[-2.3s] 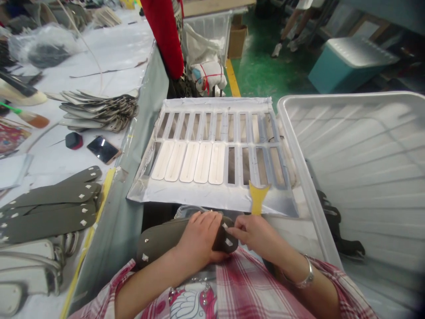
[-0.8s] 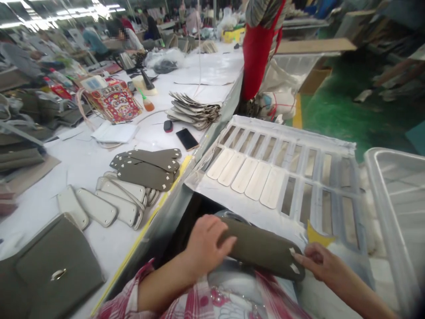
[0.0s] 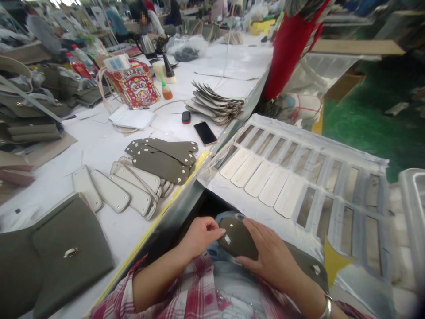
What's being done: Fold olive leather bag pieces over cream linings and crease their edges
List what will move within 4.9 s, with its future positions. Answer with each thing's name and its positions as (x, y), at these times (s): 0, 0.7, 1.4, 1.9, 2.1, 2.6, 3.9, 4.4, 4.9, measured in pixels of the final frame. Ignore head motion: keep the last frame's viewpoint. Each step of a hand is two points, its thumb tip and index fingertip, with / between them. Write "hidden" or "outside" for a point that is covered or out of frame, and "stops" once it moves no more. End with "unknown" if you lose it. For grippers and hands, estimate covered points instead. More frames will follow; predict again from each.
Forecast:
olive leather bag with studded base: (272, 255) (270, 256) (273, 251) (269, 251) (270, 254) (267, 255) (273, 264) (265, 260) (272, 261)
left hand: (225, 230)/(219, 234) (224, 231)/(217, 233) (228, 228)/(231, 217) (229, 228)/(230, 218) (229, 230)/(230, 220) (229, 232)/(231, 223) (276, 286)/(269, 242) (272, 246)/(262, 238) (241, 238)/(247, 230)
right hand: (241, 257)/(243, 222) (231, 249)/(235, 220) (228, 250)/(232, 217) (226, 238)/(229, 220) (227, 243)/(231, 221) (267, 273)/(269, 239) (284, 256)/(286, 257) (277, 254)/(278, 246) (319, 275)/(306, 264)

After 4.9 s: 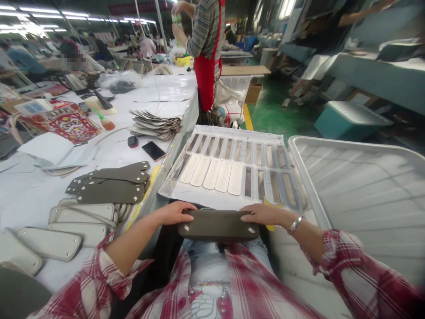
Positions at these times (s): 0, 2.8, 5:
olive leather bag body with metal clasp: (17, 295) hidden outside

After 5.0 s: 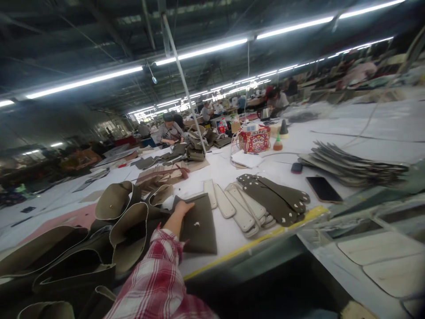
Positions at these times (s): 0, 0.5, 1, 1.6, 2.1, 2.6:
olive leather bag body with metal clasp: (197, 223) (200, 229) (244, 246) outside hidden hidden
left hand: (191, 202)/(188, 202) (199, 200)/(199, 203) (221, 208)/(226, 204) outside outside unknown

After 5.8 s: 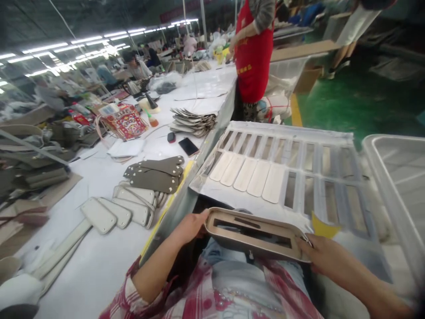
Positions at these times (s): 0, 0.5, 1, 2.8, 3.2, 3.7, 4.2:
olive leather bag body with metal clasp: (256, 245) (257, 242) (260, 240) hidden hidden (245, 249) (245, 249)
cream lining insert with olive pocket: (230, 225) (254, 204) (279, 182) hidden hidden (274, 181) (269, 220)
left hand: (208, 210)/(210, 227) (208, 219)/(204, 223) (209, 220)/(206, 229) (247, 214)/(257, 200) (254, 204)/(256, 188) (238, 172)/(235, 177) (242, 198)/(239, 195)

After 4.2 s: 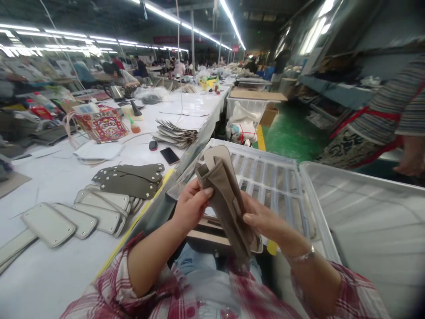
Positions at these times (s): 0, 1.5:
olive leather bag body with metal clasp: (207, 246) (217, 241)
cream lining insert with olive pocket: (228, 202) (219, 217)
left hand: (212, 190)/(210, 190) (186, 219)/(185, 214)
right hand: (241, 217)/(230, 187) (232, 238)/(226, 211)

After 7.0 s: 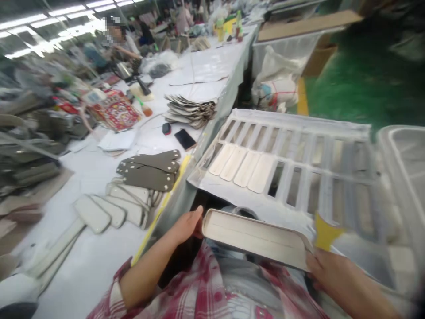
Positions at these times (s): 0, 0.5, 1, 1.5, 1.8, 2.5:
olive leather bag body with metal clasp: (254, 248) (253, 248) (254, 249) (243, 246) (247, 247) (253, 248)
cream lining insert with olive pocket: (256, 237) (254, 238) (255, 239) (243, 236) (247, 237) (255, 238)
left hand: (200, 209)/(200, 229) (201, 223)/(198, 234) (206, 220)/(200, 232) (206, 220)/(201, 234) (206, 222)/(201, 235) (205, 215)/(200, 230)

